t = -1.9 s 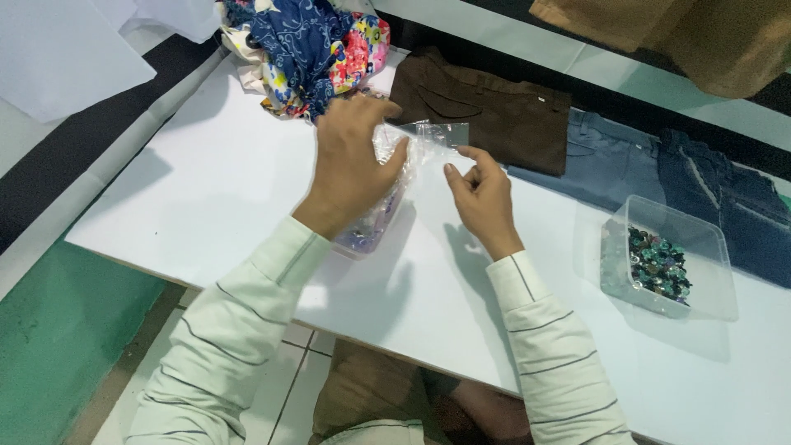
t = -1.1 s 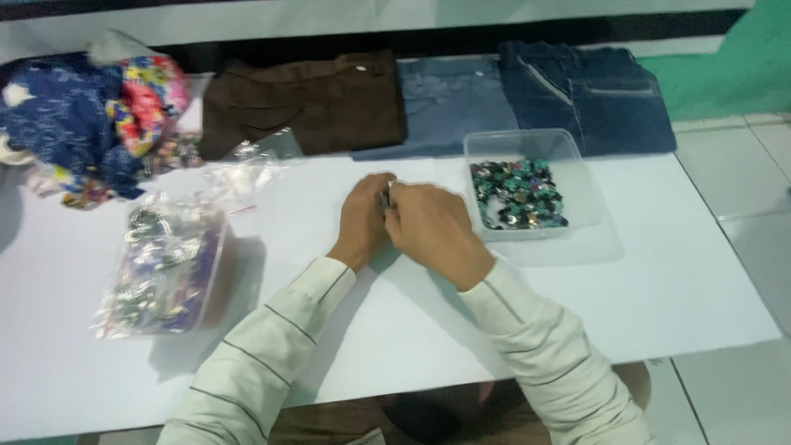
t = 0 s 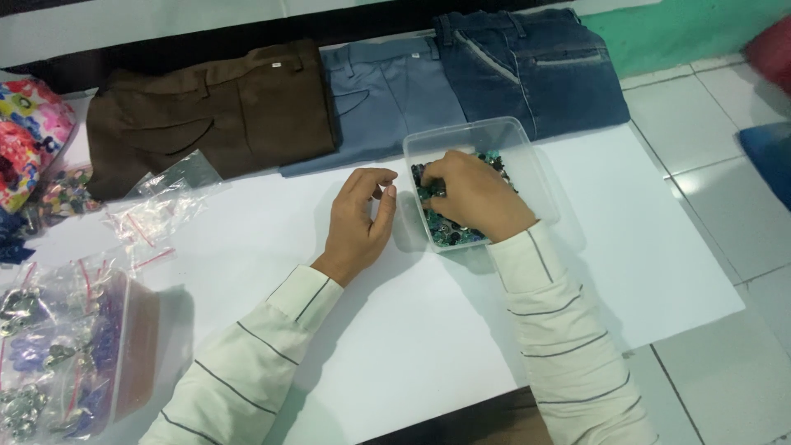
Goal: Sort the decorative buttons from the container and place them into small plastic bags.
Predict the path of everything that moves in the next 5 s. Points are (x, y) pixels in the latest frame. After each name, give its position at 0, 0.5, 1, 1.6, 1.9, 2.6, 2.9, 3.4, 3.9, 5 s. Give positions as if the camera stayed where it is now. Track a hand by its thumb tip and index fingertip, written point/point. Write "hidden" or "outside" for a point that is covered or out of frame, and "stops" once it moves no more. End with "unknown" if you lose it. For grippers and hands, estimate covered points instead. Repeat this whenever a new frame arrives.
round metallic button: (383, 187) (386, 186) (380, 185) (424, 157) (427, 168) (427, 171) (419, 166) (387, 172) (312, 218) (313, 229)
round metallic button: hidden hidden hidden (435, 156) (440, 156) (451, 155) (431, 158) (396, 166) (318, 221) (327, 226)
left hand: (388, 185)/(395, 178) (390, 185)/(398, 180) (385, 184)/(395, 177) (421, 161)/(425, 154) (425, 172)/(429, 167) (421, 176)/(428, 168) (415, 171)/(419, 163) (385, 175)/(385, 169) (307, 223)/(310, 215) (305, 239)/(312, 223)
right hand: (434, 197)/(425, 179) (456, 177)/(451, 172) (444, 188)/(433, 188) (445, 154)/(438, 152) (465, 179)/(461, 169) (459, 149)/(450, 136) (437, 156)/(425, 145) (399, 175)/(388, 157) (325, 240)/(311, 231) (335, 232)/(326, 220)

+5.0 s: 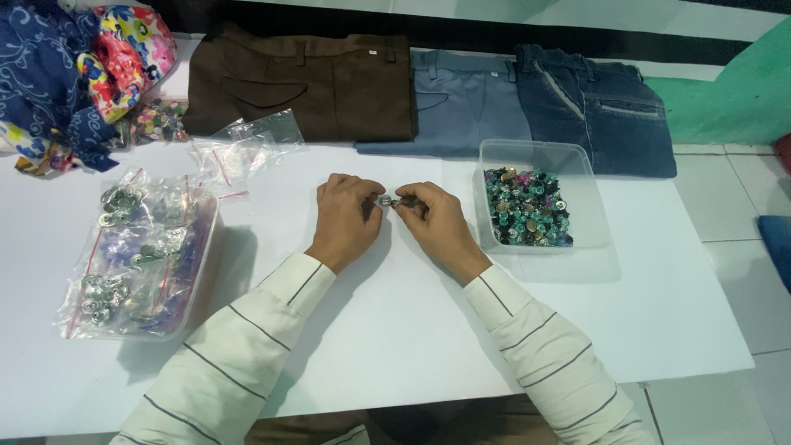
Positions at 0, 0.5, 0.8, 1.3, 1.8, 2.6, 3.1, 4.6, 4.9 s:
round metallic button: hidden hidden hidden hidden hidden (499, 169) (491, 175) (493, 173) (478, 170)
round metallic button: hidden hidden hidden hidden (501, 189) (499, 172) (487, 178) (497, 172) (482, 170)
left hand: (373, 208)/(382, 194) (384, 198)/(394, 219) (466, 208)/(481, 224) (488, 179)/(511, 182) (484, 182)/(505, 184) (502, 168)/(502, 167) (503, 171)/(498, 180) (502, 172)/(499, 179) (486, 170)/(484, 173)
right hand: (402, 207)/(397, 194) (424, 194)/(421, 180) (540, 170)/(543, 159) (519, 191)/(516, 186) (510, 190)/(508, 181) (515, 167)/(510, 160) (510, 183)/(501, 179) (518, 168)/(512, 160) (506, 167)/(497, 161)

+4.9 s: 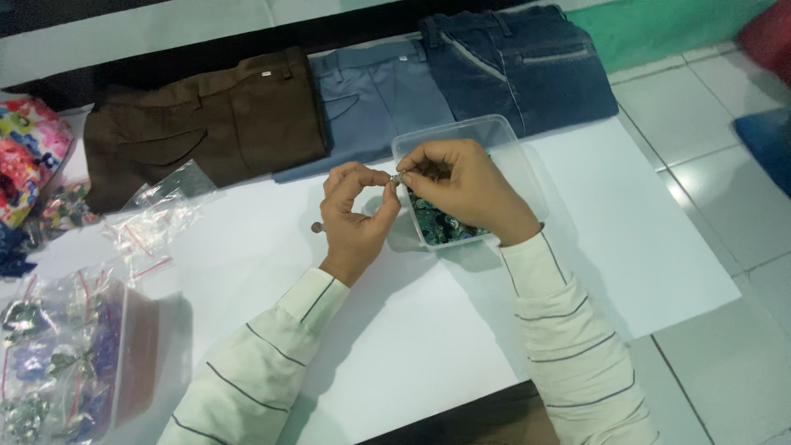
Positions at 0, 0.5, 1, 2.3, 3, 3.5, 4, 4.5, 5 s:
round metallic button: (392, 180) (319, 228) (312, 240) (321, 238) stops
round metallic button: (398, 178) (322, 230) (324, 240) (330, 241) stops
left hand: (391, 184)/(389, 188) (310, 232)/(308, 233) (305, 247)/(305, 245) (312, 257)/(316, 256) (478, 225)/(484, 189) (452, 182)/(459, 174) (493, 206)/(492, 190) (475, 185)/(477, 187) (428, 172)/(433, 170)
right hand: (405, 178)/(396, 173) (321, 240)/(303, 234) (324, 248)/(315, 244) (347, 293)/(338, 280) (499, 261)/(512, 230) (491, 246)/(501, 231) (489, 242)/(504, 234) (495, 238)/(505, 227) (490, 234)/(493, 217)

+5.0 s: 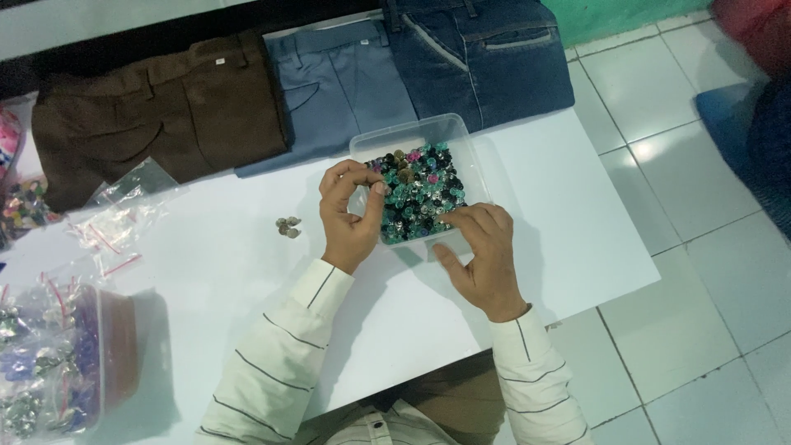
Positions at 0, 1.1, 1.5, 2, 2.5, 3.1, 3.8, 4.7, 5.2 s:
round metallic button: (382, 184) (384, 180) (384, 179) (385, 174) (344, 198) (273, 247) (288, 241) stops
round metallic button: hidden (426, 188) (419, 181) (402, 171) (352, 195) (291, 237) (294, 243) stops
left hand: (377, 181)/(382, 179) (371, 181)/(376, 177) (371, 180)/(376, 174) (370, 179)/(372, 170) (331, 211)/(328, 205) (255, 259)/(255, 256) (269, 252)/(271, 246) (365, 215)/(376, 207) (372, 193)/(387, 182)
right hand: (432, 239)/(438, 221) (419, 196)/(419, 181) (417, 185)/(412, 177) (397, 170)/(396, 160) (339, 201)/(335, 197) (277, 250)/(273, 244) (280, 252)/(277, 249) (419, 212)/(413, 201) (438, 184)/(426, 169)

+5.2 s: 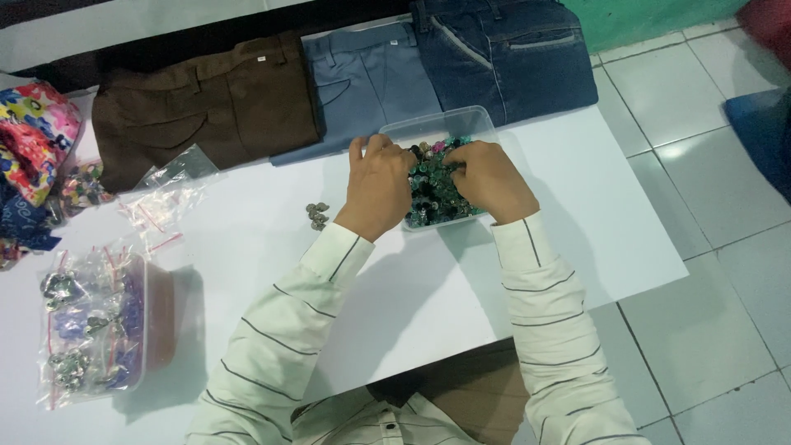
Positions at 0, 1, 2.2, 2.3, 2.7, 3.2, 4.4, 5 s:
left hand: (394, 179)/(409, 168) (406, 186)/(405, 183) (425, 177)/(424, 174) (426, 170)/(426, 168) (442, 172)/(447, 170) (432, 157)/(434, 158) (440, 153)/(443, 152) (425, 154)/(432, 149)
right hand: (457, 171)/(446, 158) (455, 166)/(447, 155) (499, 120)/(490, 104) (502, 119)/(494, 101) (507, 120)/(505, 94) (501, 120)/(501, 96) (484, 128)/(486, 107) (478, 127)/(473, 111)

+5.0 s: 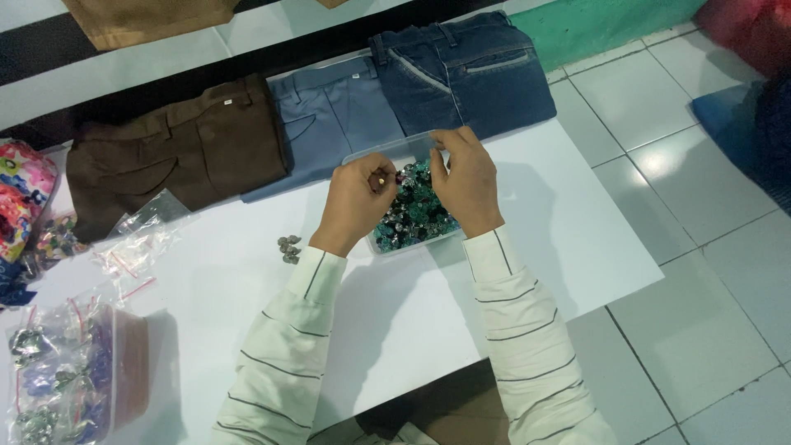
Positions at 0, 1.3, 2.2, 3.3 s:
left hand: (389, 180)/(396, 174) (384, 176)/(391, 171) (377, 175)/(380, 170) (376, 177)/(380, 172)
right hand: (437, 150)/(431, 135) (403, 179)/(398, 176) (419, 175)/(406, 165) (418, 185)/(408, 169)

